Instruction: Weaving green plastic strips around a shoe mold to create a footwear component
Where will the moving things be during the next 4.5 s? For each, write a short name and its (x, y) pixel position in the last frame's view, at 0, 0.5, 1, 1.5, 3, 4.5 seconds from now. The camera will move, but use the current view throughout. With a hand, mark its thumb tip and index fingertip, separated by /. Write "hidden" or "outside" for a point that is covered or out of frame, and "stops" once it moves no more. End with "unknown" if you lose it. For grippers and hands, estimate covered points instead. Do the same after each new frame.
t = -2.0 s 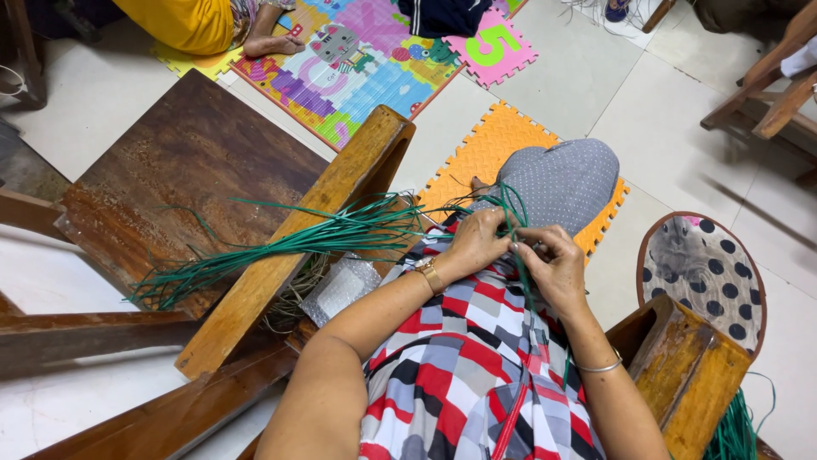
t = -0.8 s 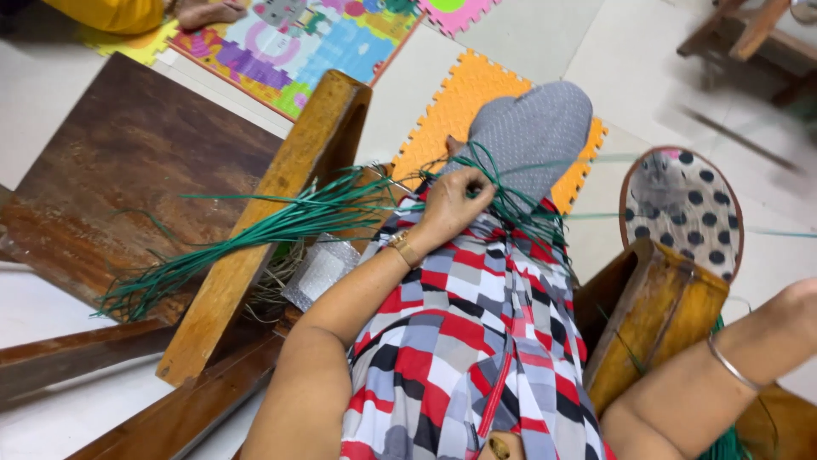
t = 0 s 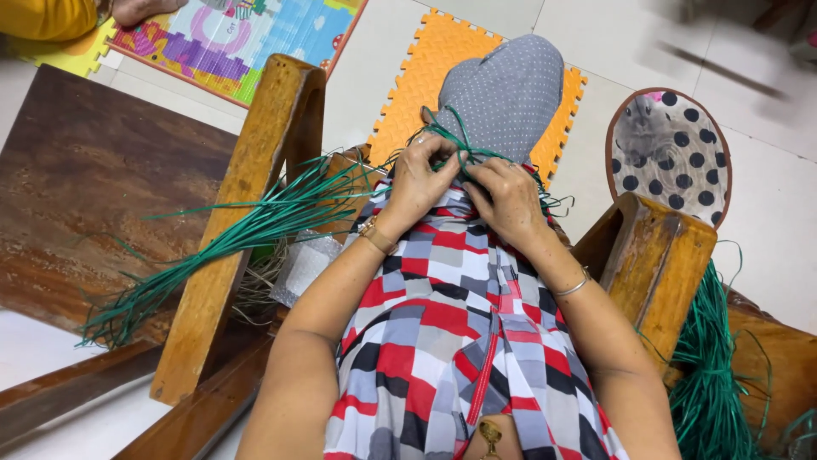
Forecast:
left hand: (464, 157)/(458, 157) (464, 161)/(456, 163) (456, 156)/(453, 157) (463, 157)/(448, 163) (452, 171)/(452, 166) (472, 128)/(448, 93)
right hand: (467, 185)/(466, 175) (545, 96)/(545, 84) (452, 198)/(476, 175) (478, 184)/(475, 177) (465, 190)/(470, 171) (467, 177)/(463, 167)

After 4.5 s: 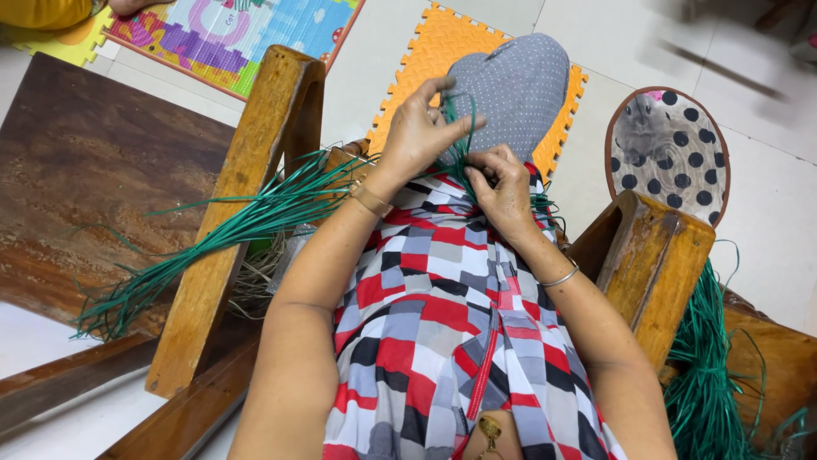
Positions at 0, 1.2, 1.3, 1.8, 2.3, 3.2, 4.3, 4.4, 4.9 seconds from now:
left hand: (476, 123)/(453, 86) (456, 161)/(433, 163) (456, 161)/(435, 161) (452, 171)/(446, 170) (461, 162)/(460, 158) stops
right hand: (470, 172)/(466, 162) (468, 172)/(457, 154) (467, 172)/(457, 154) (467, 172)/(466, 155) (473, 171)/(471, 164) (468, 166)/(466, 159) (464, 188)/(462, 186) (462, 189)/(461, 186) (465, 181)/(474, 178)

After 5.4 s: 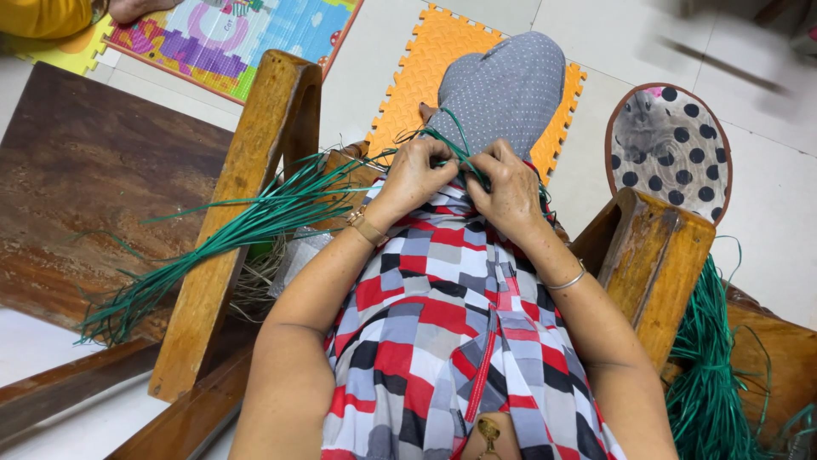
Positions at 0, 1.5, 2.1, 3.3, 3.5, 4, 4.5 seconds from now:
right hand: (470, 176)/(468, 170) (456, 152)/(460, 149) (465, 191)/(467, 184) (470, 152)/(477, 143) (480, 147)/(483, 133) (545, 119)/(571, 106) (465, 182)/(471, 188)

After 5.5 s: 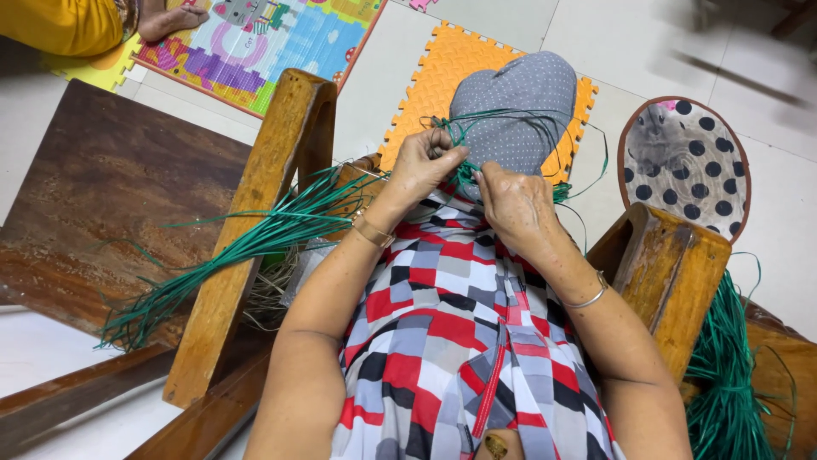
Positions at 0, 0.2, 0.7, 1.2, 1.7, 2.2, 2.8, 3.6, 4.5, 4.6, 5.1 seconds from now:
green plastic strip weaving: (467, 174) (468, 174) (479, 184) (487, 192) (458, 189) (458, 189) (458, 189) (458, 189) (492, 194) (495, 194) (482, 190)
single green plastic strip: hidden hidden hidden hidden hidden hidden (330, 211) (614, 93) (501, 185) (500, 181) (479, 186)
left hand: (463, 152)/(453, 155) (462, 153)/(452, 154) (409, 60)/(407, 51) unknown
right hand: (480, 176)/(490, 189) (480, 176)/(489, 188) (495, 187)/(503, 196) (500, 204)/(505, 191) (426, 212)/(424, 206) (374, 228)/(378, 218) (369, 222)/(368, 212) (785, 60)/(771, 38) (516, 187)/(509, 183) (512, 187)/(509, 181) (491, 189)/(490, 186)

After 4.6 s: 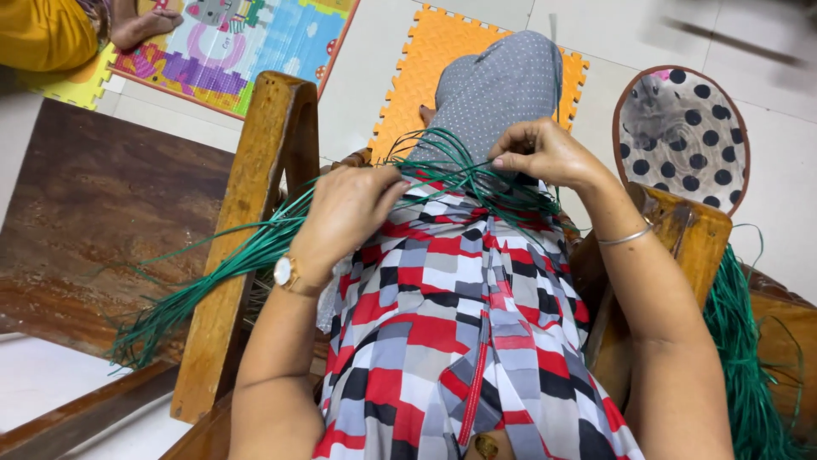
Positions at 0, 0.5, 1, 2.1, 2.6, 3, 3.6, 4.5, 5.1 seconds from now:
green plastic strip weaving: (480, 179) (466, 176) (460, 170) (454, 174) (448, 175) (443, 174) (451, 179) stops
single green plastic strip: (483, 165) (463, 172) (455, 165) (449, 163) (457, 156) (463, 149) (473, 139) (495, 101) (456, 106)
left hand: (403, 189)/(399, 191) (459, 186)/(451, 180) (447, 173)/(446, 165) (443, 175)/(444, 169) (441, 177)/(442, 171) (436, 174)/(439, 170) (440, 173)/(443, 168) (442, 176)/(442, 172) (443, 179)/(440, 175)
right hand: (497, 169)/(493, 163) (476, 173)/(475, 170) (471, 167)/(469, 162) (463, 166)/(461, 160) (447, 168)/(445, 159) (452, 182)/(449, 177) (462, 177)/(466, 177) (460, 150)/(464, 146) (446, 168)/(445, 158)

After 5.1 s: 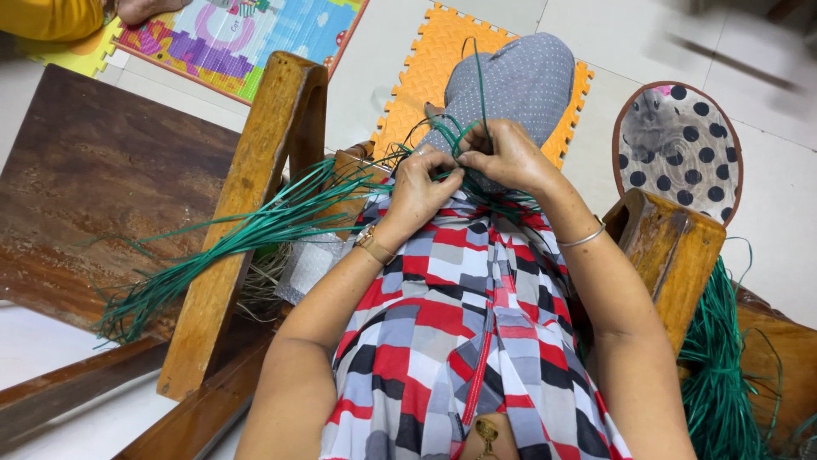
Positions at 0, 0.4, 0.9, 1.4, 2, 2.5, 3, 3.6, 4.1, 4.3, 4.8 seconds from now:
green plastic strip weaving: (471, 178) (465, 176) (471, 175) (472, 173) (475, 169) (484, 177) (485, 182) (477, 184) (487, 180) (482, 182) (468, 168)
single green plastic strip: (483, 102) (475, 110) (527, 101) (527, 100) hidden hidden hidden hidden hidden hidden hidden
left hand: (461, 174)/(458, 170) (455, 169)/(455, 170) (459, 168)/(455, 168) (466, 175)/(461, 170) (464, 162)/(463, 161) (469, 165)/(463, 167) (475, 160)/(470, 155) (434, 83)/(437, 75) (356, 21)/(330, 6) (388, 135)/(387, 129) (460, 171)/(459, 166)
right hand: (465, 163)/(465, 154) (472, 186)/(472, 182) (484, 173)/(491, 164) (475, 163)/(475, 163) (478, 183)/(484, 183) (722, 141)/(718, 128) (629, 168)/(634, 156) (486, 207)/(497, 201) (492, 222)/(507, 182) (490, 204)/(503, 162) (469, 190)/(480, 185)

